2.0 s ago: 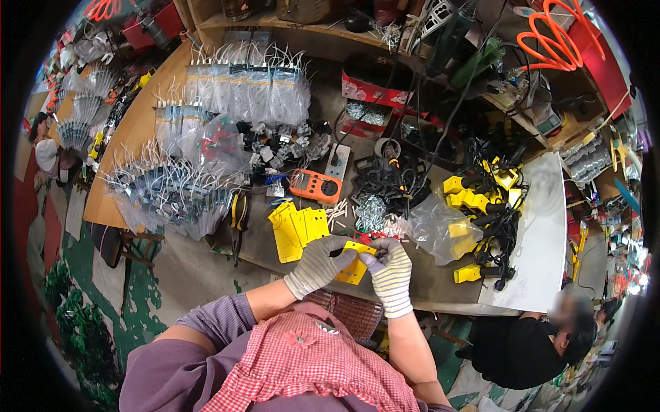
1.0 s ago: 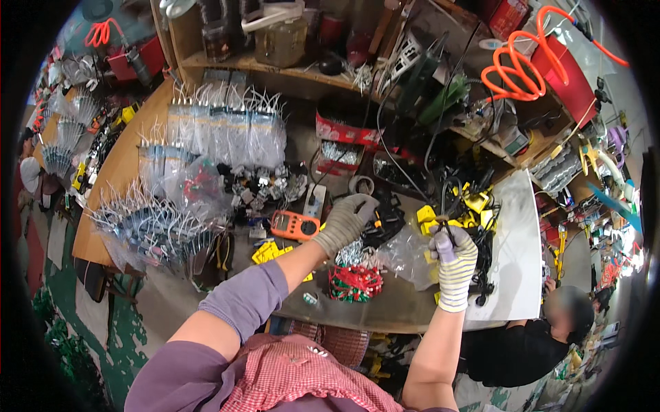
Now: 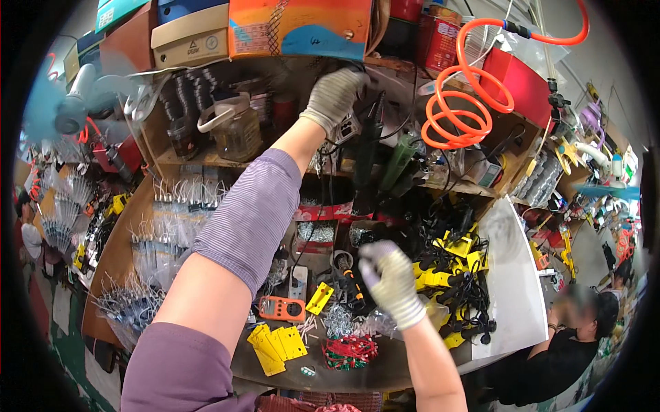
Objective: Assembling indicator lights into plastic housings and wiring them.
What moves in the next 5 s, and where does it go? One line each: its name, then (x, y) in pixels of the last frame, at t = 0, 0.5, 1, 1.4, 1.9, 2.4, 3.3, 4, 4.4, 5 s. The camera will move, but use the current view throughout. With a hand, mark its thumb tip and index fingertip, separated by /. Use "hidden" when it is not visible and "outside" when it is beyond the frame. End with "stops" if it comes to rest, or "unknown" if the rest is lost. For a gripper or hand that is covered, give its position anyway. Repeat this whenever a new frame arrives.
yellow plastic plate with holes: (291, 342) (291, 342) (291, 342) (291, 342) (295, 341) (297, 341) (306, 368) (338, 392) (332, 381) (337, 383)
red wired indicator light: hidden hidden hidden hidden hidden hidden (355, 367) (344, 367) (377, 373) (365, 353)
left hand: (361, 87)/(367, 82) (361, 116)/(358, 115) (362, 95)/(367, 88) (276, 338)/(282, 331) (292, 355)/(282, 329) (295, 350)/(288, 325) (285, 353)/(285, 353) (325, 404)/(332, 394) (317, 395)/(324, 383) (321, 398)/(324, 384)
right hand: (365, 263)/(366, 252) (338, 349)/(338, 345) (326, 355)/(326, 349) (362, 357)/(363, 355) (357, 360)/(357, 356) (347, 375)/(348, 372) (361, 364)/(357, 360) (347, 367)/(353, 361) (391, 374)/(390, 365) (375, 355)/(381, 352)

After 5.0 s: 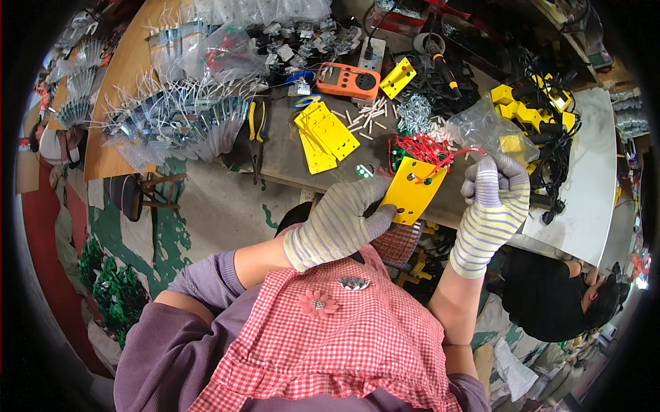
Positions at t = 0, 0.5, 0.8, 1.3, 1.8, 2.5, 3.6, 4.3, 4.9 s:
yellow plastic plate with holes: (414, 191) (416, 203) (410, 194) (411, 195) (407, 190) (394, 218) (409, 177) (410, 184) (393, 182)
red wired indicator light: (470, 151) (470, 151) (469, 164) (462, 156) (426, 169) (389, 208) (405, 164) (408, 172) (389, 176)
green wired indicator light: hidden hidden hidden hidden hidden hidden (446, 203) (439, 187) (437, 155)
left hand: (390, 210)/(395, 190) (396, 219)/(401, 196) (396, 209)/(400, 193) (391, 210)/(397, 196) (391, 205)/(392, 195) (378, 226)/(381, 215) (400, 179)/(399, 170) (399, 188)/(395, 176) (380, 190)/(378, 183)
right hand: (485, 158)/(490, 158) (475, 163)/(485, 161) (478, 175)/(487, 173) (476, 161)/(477, 162) (430, 180)/(438, 174) (384, 223)/(397, 217) (458, 214)/(461, 206) (444, 194)/(451, 191) (396, 183)/(411, 177)

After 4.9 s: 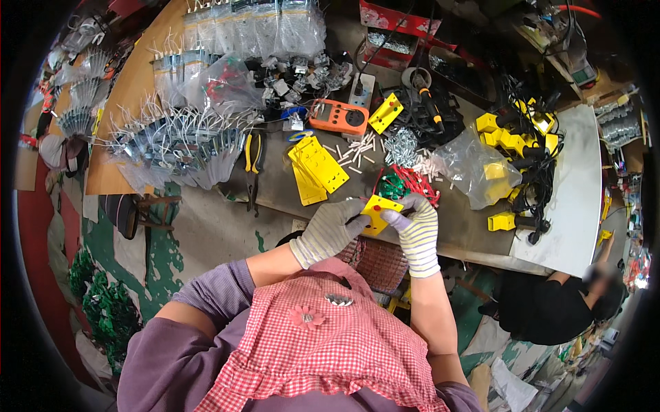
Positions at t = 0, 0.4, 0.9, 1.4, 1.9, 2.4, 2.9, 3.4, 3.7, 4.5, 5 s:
yellow plastic plate with holes: (386, 112) (386, 112) (386, 112) (391, 111) (388, 114) (381, 96) stops
yellow plastic plate with holes: (379, 214) (406, 174) (381, 153) (381, 153) (372, 158) (385, 103) stops
red wired indicator light: (376, 208) (406, 164) hidden hidden hidden hidden hidden hidden hidden hidden hidden
green wired indicator light: (421, 187) (419, 168) hidden hidden hidden hidden hidden hidden hidden hidden hidden
yellow plastic plate with holes: (324, 166) (324, 166) (324, 166) (324, 166) (324, 166) (324, 166) (335, 179) (343, 189) (363, 207) (362, 189) (367, 195)
green wired indicator light: hidden hidden hidden hidden hidden hidden hidden (417, 206) (442, 193) (395, 223) (399, 224)
left hand: (368, 221)/(366, 214) (350, 196)/(352, 189) (383, 127)/(383, 114) (377, 122)/(379, 104) (376, 117)/(378, 102) (360, 132)/(360, 125) (322, 171)/(329, 162) (331, 186)/(329, 180) (349, 205)/(348, 202) (353, 204)/(359, 196) (352, 209)/(359, 201)
right hand: (382, 214)/(397, 208) (421, 169)/(425, 162) (427, 162)/(429, 156) (421, 112)/(415, 117) (377, 159)/(391, 146) (421, 160)/(431, 143) (421, 212)/(424, 207) (416, 206)/(424, 204) (438, 202)/(438, 197) (392, 234)/(391, 227) (403, 234)/(398, 234)

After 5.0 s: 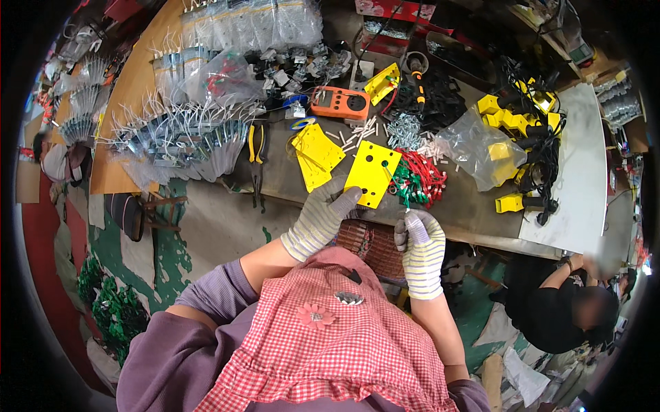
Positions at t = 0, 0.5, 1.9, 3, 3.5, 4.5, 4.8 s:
yellow plastic plate with holes: (371, 174) (384, 209) (381, 204) (377, 199) (380, 194) (420, 167) (432, 122)
green wired indicator light: (406, 205) (396, 204) (389, 192) (386, 186) (389, 181) (429, 132) (441, 118)
red wired indicator light: hidden hidden (426, 216) (418, 205) (396, 215) (429, 131) (435, 112)
left hand: (357, 192)/(364, 184) (366, 227)/(369, 215) (377, 208)/(383, 202) (376, 199)/(375, 198) (377, 195)/(379, 192) (354, 195)/(353, 177) (304, 156)/(292, 144)
right hand: (410, 216)/(405, 215) (393, 212)/(407, 208) (437, 232)/(442, 225) (427, 221)/(432, 216) (408, 231)/(410, 227) (432, 168)/(439, 162) (457, 123)/(468, 109)

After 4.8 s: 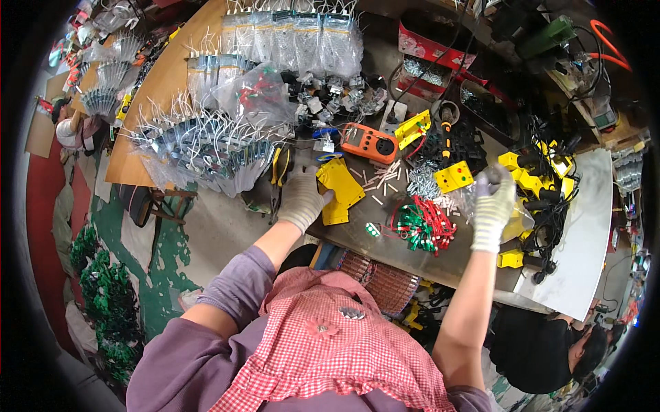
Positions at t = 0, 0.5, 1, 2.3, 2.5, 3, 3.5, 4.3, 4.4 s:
yellow plastic plate with holes: (341, 183) (351, 178) (333, 181) (333, 181) (333, 181) (324, 168) (366, 219) (381, 228) (380, 227)
left hand: (325, 184)/(316, 170) (364, 207)/(360, 198) (387, 226)/(390, 222) (398, 226)/(401, 220) (363, 216)/(364, 205) (324, 184)/(311, 168) (352, 225)/(352, 215) (363, 240)/(362, 225) (362, 238)/(360, 224)
right hand: (478, 179)/(491, 167) (374, 211)/(377, 192) (597, 127)/(601, 124) (605, 101)/(611, 98) (552, 171)/(562, 155) (426, 247)/(434, 243) (429, 242)/(437, 239) (413, 264)/(420, 264) (411, 266)/(418, 268)

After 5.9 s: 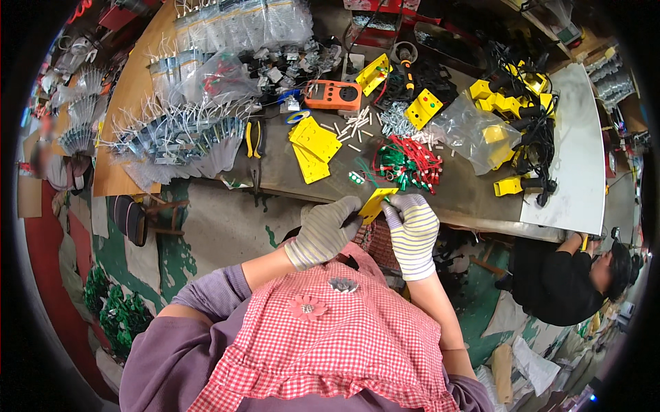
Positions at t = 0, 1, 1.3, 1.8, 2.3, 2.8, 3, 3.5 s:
yellow plastic plate with holes: (376, 204) (359, 192) (360, 186) (371, 192) (377, 205) (384, 188) (465, 92) (426, 106)
green wired indicator light: (386, 198) (365, 180) (368, 174) (384, 185) hidden hidden hidden (433, 104)
red wired indicator light: hidden (436, 191) (405, 206) (389, 204) (378, 193) (401, 150) (410, 135) (427, 99)
left hand: (357, 220)/(356, 210) (353, 199)/(350, 192) (354, 192)/(348, 185) (360, 200)/(357, 193) (369, 215)/(368, 205) (366, 198)/(364, 185) (335, 187)/(334, 174) (312, 143)/(325, 131)
right hand: (387, 206)/(395, 201) (437, 199)/(443, 195) (410, 221)/(414, 212) (394, 211)/(398, 201) (373, 203)/(387, 194) (390, 183)/(403, 180) (480, 94)/(486, 92) (438, 187)/(442, 184)

